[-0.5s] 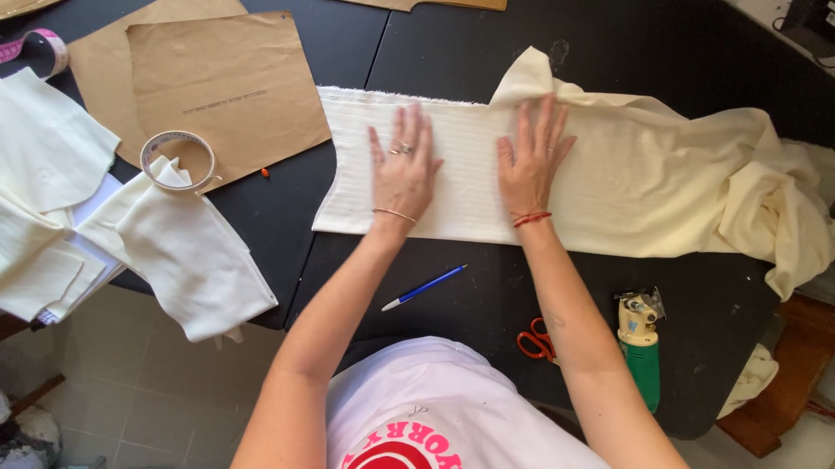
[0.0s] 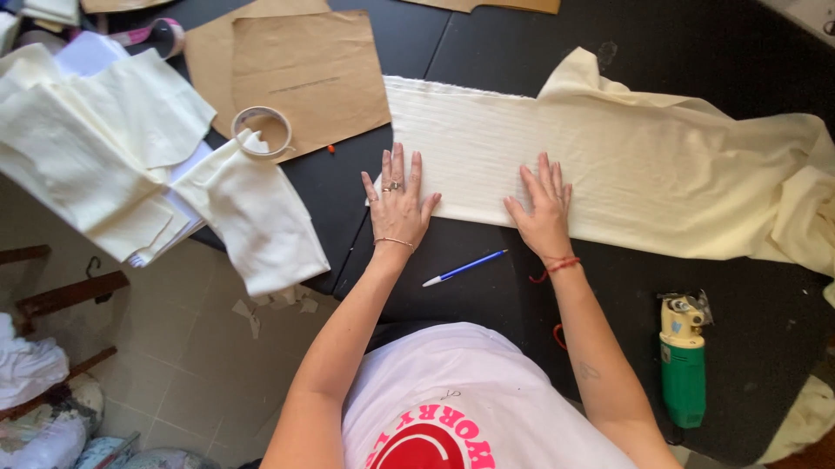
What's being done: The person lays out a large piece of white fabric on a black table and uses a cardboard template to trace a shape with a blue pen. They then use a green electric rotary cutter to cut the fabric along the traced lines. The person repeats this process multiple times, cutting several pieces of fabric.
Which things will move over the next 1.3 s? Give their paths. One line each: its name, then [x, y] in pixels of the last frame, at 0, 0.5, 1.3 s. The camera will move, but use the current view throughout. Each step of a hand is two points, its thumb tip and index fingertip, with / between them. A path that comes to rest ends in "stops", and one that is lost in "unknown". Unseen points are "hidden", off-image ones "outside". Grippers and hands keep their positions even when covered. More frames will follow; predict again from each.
blue pen: [466, 267] [452, 275] [366, 154]
left hand: [440, 193]/[418, 153] [367, 255]/[369, 234] outside
right hand: [505, 200]/[518, 172] [470, 280]/[474, 271] [357, 166]/[366, 154]

